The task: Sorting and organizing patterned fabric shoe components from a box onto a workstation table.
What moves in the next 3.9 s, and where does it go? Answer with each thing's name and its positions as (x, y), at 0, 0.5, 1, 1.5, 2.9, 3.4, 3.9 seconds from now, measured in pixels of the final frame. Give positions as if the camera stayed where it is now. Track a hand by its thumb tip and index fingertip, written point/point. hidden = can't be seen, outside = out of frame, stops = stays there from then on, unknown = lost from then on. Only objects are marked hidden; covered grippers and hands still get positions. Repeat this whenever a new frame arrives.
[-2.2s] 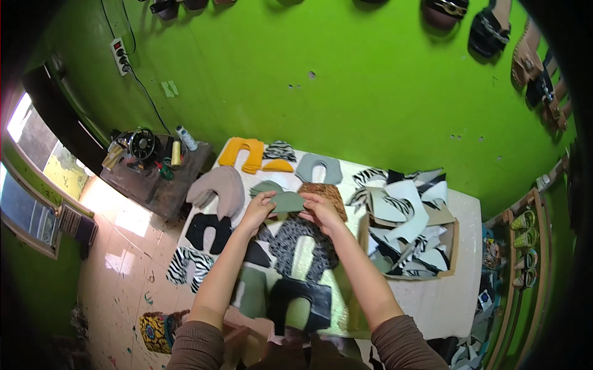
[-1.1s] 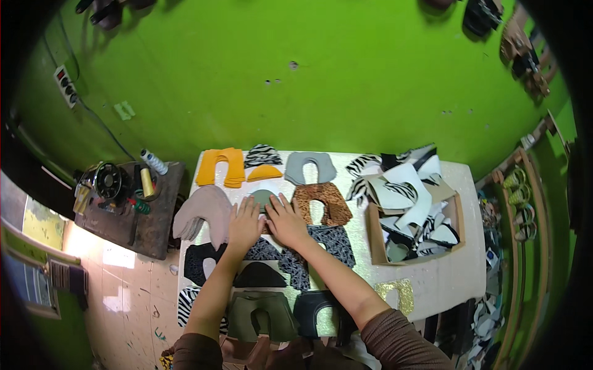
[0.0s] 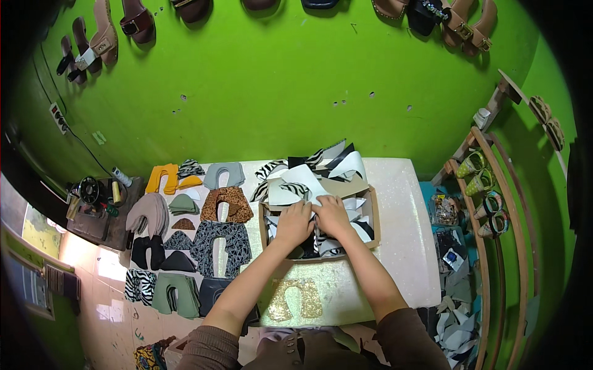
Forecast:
black leather U-shaped piece: (306, 180) (309, 171) (322, 180) (303, 216) (225, 286) (226, 285) (217, 287)
left hand: (312, 222)/(310, 204) (299, 206)/(304, 193) (295, 197)/(293, 191) (274, 232)/(278, 232) (209, 305)/(204, 290) (227, 303)/(226, 293) (260, 268)/(261, 259)
right hand: (319, 216)/(314, 206) (334, 206)/(337, 185) (342, 193)/(341, 184) (331, 227)/(331, 211) (255, 295)/(258, 278) (253, 300)/(251, 290) (307, 261)/(304, 254)

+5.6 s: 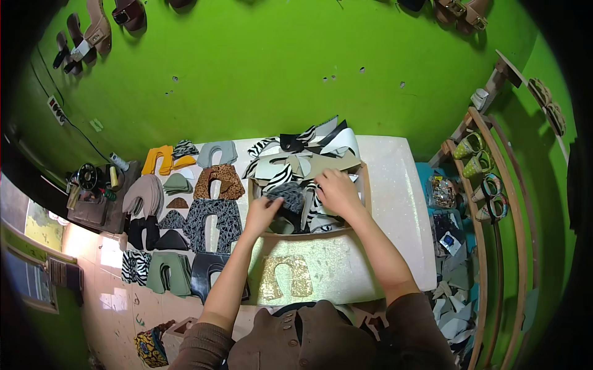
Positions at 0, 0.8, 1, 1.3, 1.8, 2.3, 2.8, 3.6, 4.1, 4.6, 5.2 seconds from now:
gray patterned half-moon piece: (285, 195) (276, 191) (268, 186) (255, 187) (250, 188) (269, 190) (272, 190) (289, 196) (279, 199) (241, 213) (173, 217)
gray patterned half-moon piece: hidden hidden hidden hidden (286, 217) (313, 213) (304, 197) (296, 193) (282, 198) (244, 212) (174, 216)
left hand: (285, 199)/(281, 204) (265, 194)/(267, 201) (255, 192)/(258, 198) (242, 194)/(250, 197) (238, 197)/(242, 202) (257, 199)/(262, 204) (263, 200)/(270, 203) (264, 201)/(284, 201) (268, 206)/(282, 210) (232, 219)/(239, 225) (167, 223)/(170, 219)
right hand: (316, 196)/(317, 188) (345, 184)/(348, 176) (330, 186)/(330, 172) (279, 216)/(273, 212) (295, 214)/(286, 210) (329, 207)/(317, 202) (314, 202)/(311, 191) (290, 203)/(294, 201) (306, 200)/(317, 186) (259, 226)/(262, 205) (191, 220)/(193, 211)

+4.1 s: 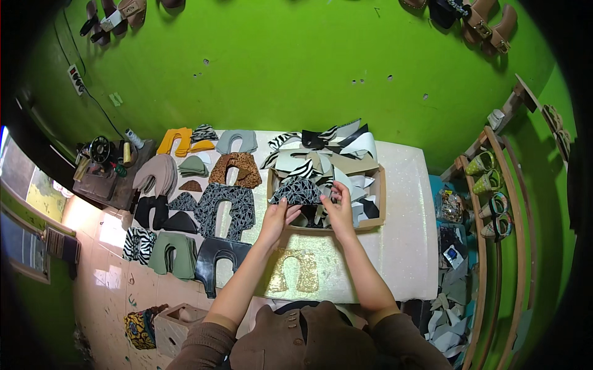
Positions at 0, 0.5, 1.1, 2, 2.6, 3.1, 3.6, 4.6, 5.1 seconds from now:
gray patterned half-moon piece: (296, 191) (257, 202) (184, 200) stops
gray patterned half-moon piece: (299, 191) (260, 201) (185, 199) stops
black textured U-shaped fabric piece: hidden hidden (300, 201) (300, 201) (300, 201) (300, 201) (300, 199) (315, 182) (322, 196)
left hand: (284, 197)/(297, 203) (246, 206)/(251, 214) (176, 205)/(179, 201) (184, 211)/(188, 204) (185, 212)/(188, 204) (269, 213)/(274, 204) (284, 207)/(286, 199) (313, 189)/(308, 162) (309, 197)/(303, 193)
right hand: (322, 196)/(333, 184) (273, 217)/(278, 196) (201, 204)/(205, 195) (199, 210)/(198, 206) (201, 220)/(198, 211) (288, 210)/(287, 204) (306, 205)/(309, 199) (328, 183)/(327, 178) (328, 211)/(328, 206)

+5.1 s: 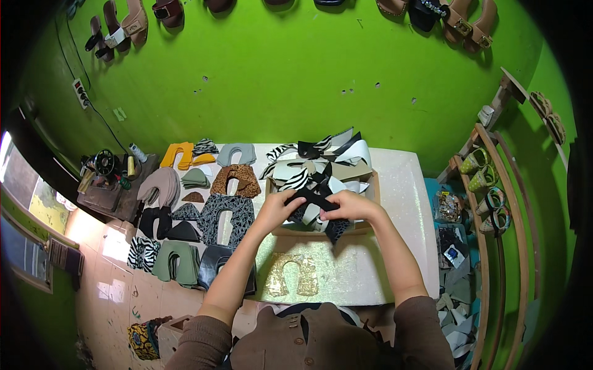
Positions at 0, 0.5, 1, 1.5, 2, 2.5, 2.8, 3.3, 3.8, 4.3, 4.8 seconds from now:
black textured U-shaped fabric piece: (317, 201) (309, 200) (281, 208) (283, 197) (293, 198) (295, 204) (291, 197) (299, 208) (306, 198) (292, 202) (289, 201)
left hand: (304, 202)/(298, 199) (303, 212)/(305, 205) (282, 196)/(287, 202) (271, 187)/(286, 191) (296, 201)/(296, 192) (286, 188)/(287, 179) (278, 190)/(276, 180) (284, 185)/(308, 195) (302, 203)/(308, 198) (289, 193)/(298, 187) (283, 190)/(295, 183)
right hand: (323, 215)/(323, 210) (325, 195)/(324, 202) (327, 193)/(333, 191) (317, 195)/(312, 189) (315, 213)/(313, 205) (309, 217)/(308, 215) (324, 204)/(326, 200) (319, 202)/(323, 201) (328, 191)/(330, 189) (303, 222)/(305, 204) (303, 226)/(305, 219)

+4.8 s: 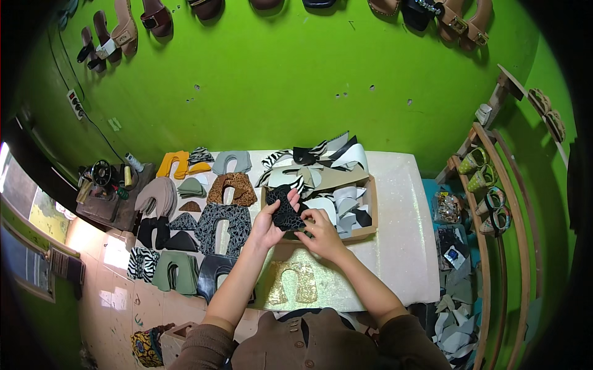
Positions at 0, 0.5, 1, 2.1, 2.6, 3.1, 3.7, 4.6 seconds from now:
black textured U-shaped fabric piece: (285, 210) (284, 224) (204, 217) (152, 223) stops
left hand: (279, 199)/(291, 191) (278, 218)/(281, 226) (194, 214)/(200, 218) (150, 228)/(147, 217) (160, 236)/(159, 225) (200, 240)/(202, 235) (292, 244)/(293, 239) (318, 219)/(318, 216)
right hand: (300, 235)/(301, 227) (289, 232)/(288, 222) (222, 228)/(220, 223) (168, 229)/(169, 219) (162, 239)/(161, 223) (201, 239)/(199, 228) (296, 245)/(292, 232) (354, 210)/(354, 205)

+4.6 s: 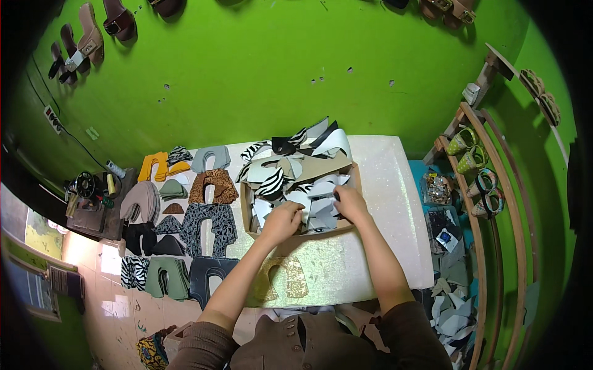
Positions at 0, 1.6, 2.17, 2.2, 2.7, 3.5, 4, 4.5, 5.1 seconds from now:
leopard-print U-shaped piece: hidden (299, 213) (281, 205) (280, 204) (221, 193) (215, 178) (218, 180) (211, 182) (211, 182)
left hand: (301, 213)/(302, 209) (291, 211)/(295, 207) (267, 214)/(268, 203) (264, 213)/(264, 202) (208, 197)/(208, 196) (211, 190)/(209, 176) (215, 191)/(214, 179) (238, 170)/(240, 165) (277, 154)/(276, 151)
right hand: (339, 200)/(339, 194) (311, 215)/(309, 186) (293, 203)/(287, 201) (290, 201)/(286, 199) (231, 186)/(234, 185) (220, 186)/(224, 171) (221, 189)/(225, 173) (263, 167)/(263, 165) (295, 154)/(297, 149)

